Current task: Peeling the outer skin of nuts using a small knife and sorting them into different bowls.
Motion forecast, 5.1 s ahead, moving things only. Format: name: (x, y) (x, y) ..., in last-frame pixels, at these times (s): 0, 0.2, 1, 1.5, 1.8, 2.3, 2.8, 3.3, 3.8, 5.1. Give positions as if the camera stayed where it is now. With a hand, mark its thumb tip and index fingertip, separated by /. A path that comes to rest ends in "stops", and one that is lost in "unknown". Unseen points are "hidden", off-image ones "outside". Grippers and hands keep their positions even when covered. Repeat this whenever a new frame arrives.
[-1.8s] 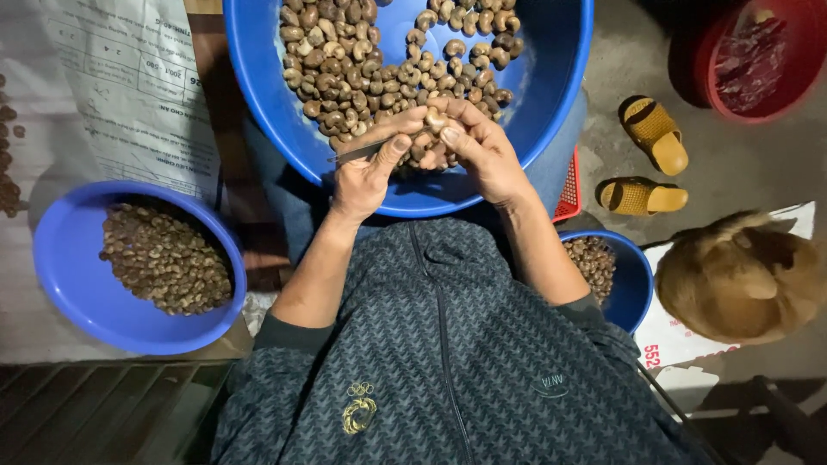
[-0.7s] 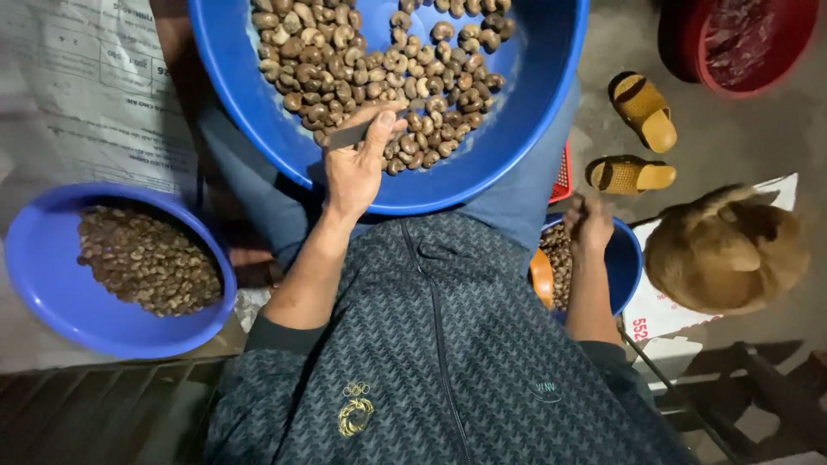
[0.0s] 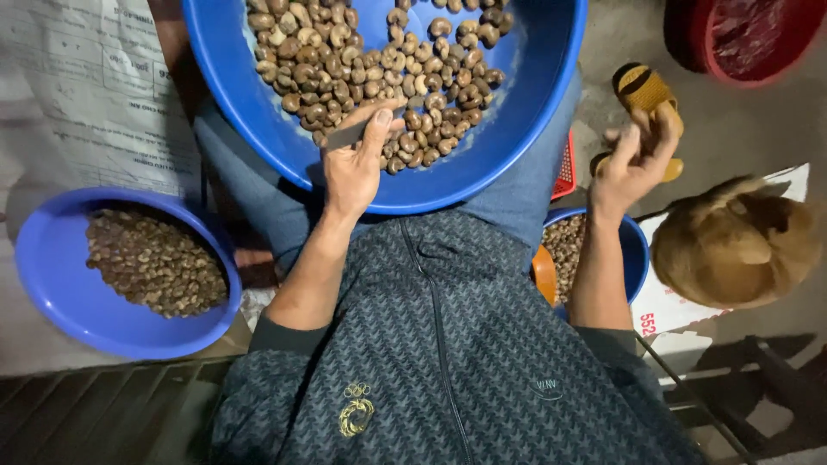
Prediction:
small dark knife: (346, 136) (344, 138) (347, 149) (344, 152) (344, 150) (343, 151) (340, 146) (338, 149) (341, 154) (348, 149)
left hand: (386, 113)/(400, 102) (384, 121)/(391, 104) (384, 130)/(388, 111) (387, 133)/(404, 118) (386, 130)/(400, 114) (389, 130)/(399, 116) (383, 125)/(394, 111) (383, 130)/(398, 119) (388, 137)/(399, 122) (393, 128)/(401, 113)
right hand: (633, 128)/(659, 110) (544, 71)/(537, 38) (468, 55)/(477, 30) (422, 132)/(416, 95) (423, 129)/(414, 97) (423, 130)/(407, 98) (419, 131)/(404, 99) (415, 133)/(413, 97) (429, 123)/(417, 93) (410, 135)/(408, 97)

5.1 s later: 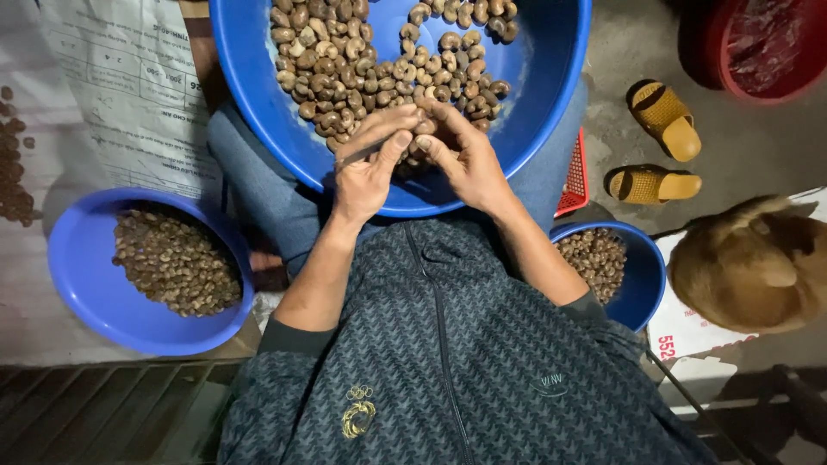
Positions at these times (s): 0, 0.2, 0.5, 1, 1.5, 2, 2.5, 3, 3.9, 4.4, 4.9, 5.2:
small dark knife: (363, 151) (356, 152) (360, 153) (359, 153) (358, 158) (363, 160) (365, 160) (356, 146) (342, 156) (320, 168) stops
left hand: (406, 131)/(413, 116) (403, 132)/(411, 116) (408, 134)/(417, 119) (404, 133)/(417, 118) (403, 141)/(416, 124) (411, 143)/(419, 125) (409, 140)/(420, 126) (399, 128)/(409, 118) (377, 130)/(390, 116) (347, 136)/(342, 117) (340, 134)/(336, 115) (340, 136)/(335, 114)
right hand: (422, 138)/(421, 103) (420, 134)/(422, 102) (425, 139)/(424, 109) (431, 141)/(432, 108) (438, 132)/(437, 107) (441, 139)/(426, 105) (441, 137)/(428, 104) (634, 160)/(636, 144) (627, 151)/(647, 131) (389, 105)/(380, 82) (392, 91)/(389, 77) (369, 73)/(351, 51)

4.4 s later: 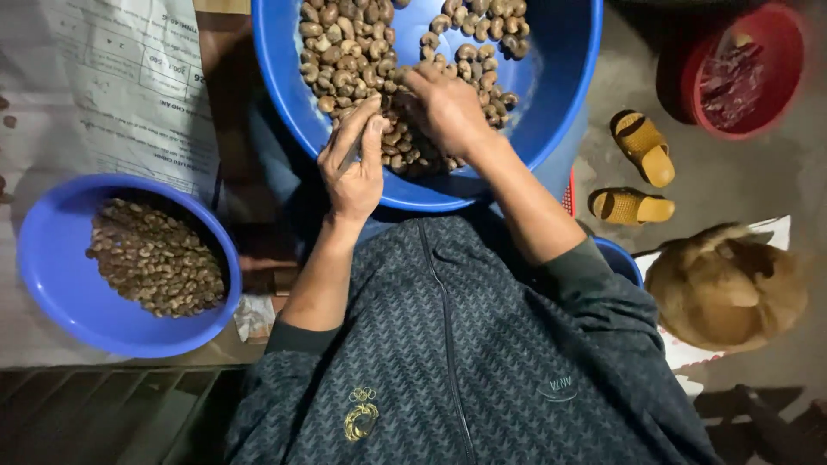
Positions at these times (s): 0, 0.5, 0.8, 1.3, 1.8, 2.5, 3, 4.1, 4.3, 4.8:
small dark knife: (349, 152) (344, 150) (343, 151) (340, 157) (341, 159) (382, 136) (380, 137) (373, 134) stops
left hand: (378, 123)/(376, 104) (371, 121)/(369, 101) (372, 123)/(370, 100) (370, 122)/(367, 100) (369, 127)/(369, 104) (416, 115)/(433, 98) (421, 119)/(435, 105) (412, 115)/(425, 103) (412, 116)/(425, 103) (419, 121)/(429, 106)
right hand: (413, 101)/(407, 77) (415, 89)/(413, 75) (394, 70)/(379, 47) (433, 55)/(415, 23) (406, 22)/outside (441, 117)/(436, 87) (442, 116)/(435, 90) (433, 122)/(432, 89) (431, 124)/(434, 91) (428, 127)/(438, 99)

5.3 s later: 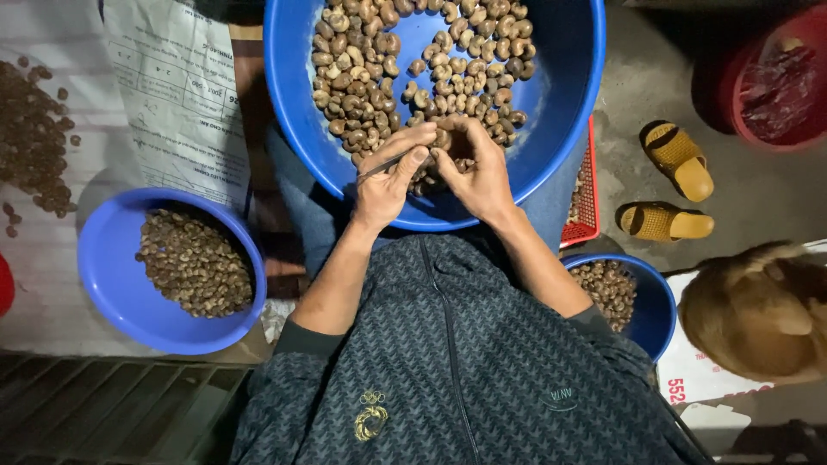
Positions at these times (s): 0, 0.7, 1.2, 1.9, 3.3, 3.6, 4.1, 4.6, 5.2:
small dark knife: (382, 165) (388, 163) (385, 164) (387, 161) (380, 162) (377, 163) (381, 161) (379, 158) (357, 156)
brown cashew nut: (441, 139) (440, 139) (436, 142) (436, 137) (445, 129) (445, 130) (443, 136) (533, 134) hidden
left hand: (423, 146)/(434, 132) (428, 148)/(436, 135) (422, 147)/(433, 135) (427, 142)/(434, 133) (421, 144)/(433, 129) (417, 143)/(429, 126) (419, 144)/(431, 129) (413, 139)/(426, 126) (395, 131)/(405, 126)
right hand: (436, 149)/(443, 121) (432, 148)/(440, 122) (430, 152)/(441, 125) (430, 150)/(442, 118) (456, 138)/(440, 121) (458, 138)/(437, 124) (452, 142)/(435, 127) (542, 143)/(533, 125) (612, 268)/(626, 278)

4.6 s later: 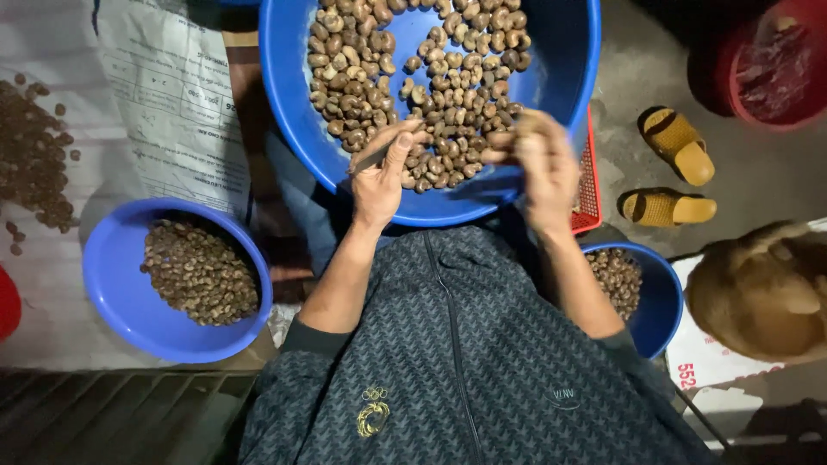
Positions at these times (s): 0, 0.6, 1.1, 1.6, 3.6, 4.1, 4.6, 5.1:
small dark knife: (371, 158) (348, 156) (321, 171) (346, 170) hidden (384, 177) (368, 185) (368, 181)
brown cashew nut: hidden hidden hidden hidden hidden (445, 159) (427, 159) (428, 154)
left hand: (404, 137)/(416, 123) (385, 130)/(396, 123) (349, 139)/(348, 121) (373, 142)/(390, 142) (405, 174)/(418, 152) (428, 162)/(433, 155) (412, 169)/(417, 154) (413, 172)/(415, 153)
right hand: (534, 134)/(525, 117) (615, 257)/(629, 266) (552, 107)/(558, 80) (402, 59)/(399, 49) (451, 165)/(439, 151) (442, 175)/(448, 150) (427, 173)/(432, 146) (431, 166)/(432, 147)

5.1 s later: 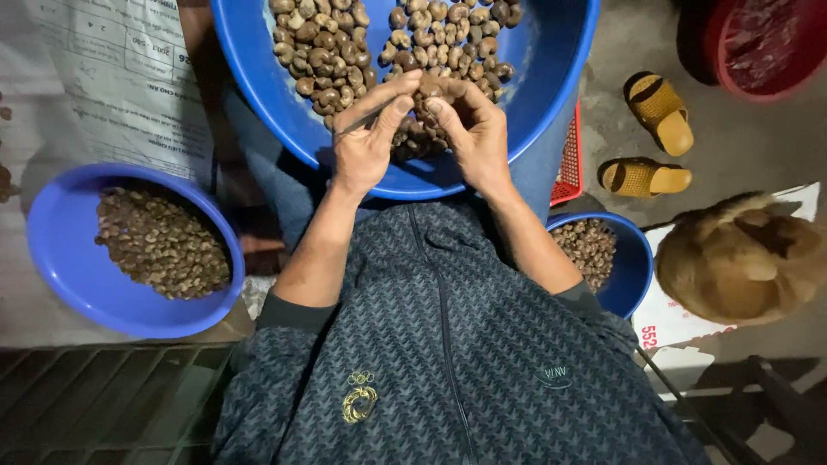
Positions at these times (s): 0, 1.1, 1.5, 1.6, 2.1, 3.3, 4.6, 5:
small dark knife: (363, 120) (375, 117) (373, 117) (377, 115) (375, 124) (349, 110) (334, 128) (365, 125)
pale tan cashew nut: hidden hidden hidden hidden hidden hidden (423, 75) (426, 92)
left hand: (412, 110)/(415, 88) (419, 102)/(426, 86) (417, 102)/(428, 85) (416, 102)/(427, 83) (419, 102)/(428, 86) (388, 87)/(395, 72) (381, 103)/(383, 81) (406, 102)/(420, 82)
right hand: (432, 104)/(432, 83) (433, 105)/(425, 81) (442, 99)/(433, 70) (445, 100)/(438, 72) (441, 105)/(444, 84) (639, 189)/(657, 176) (432, 76)/(426, 50) (432, 104)/(435, 76)

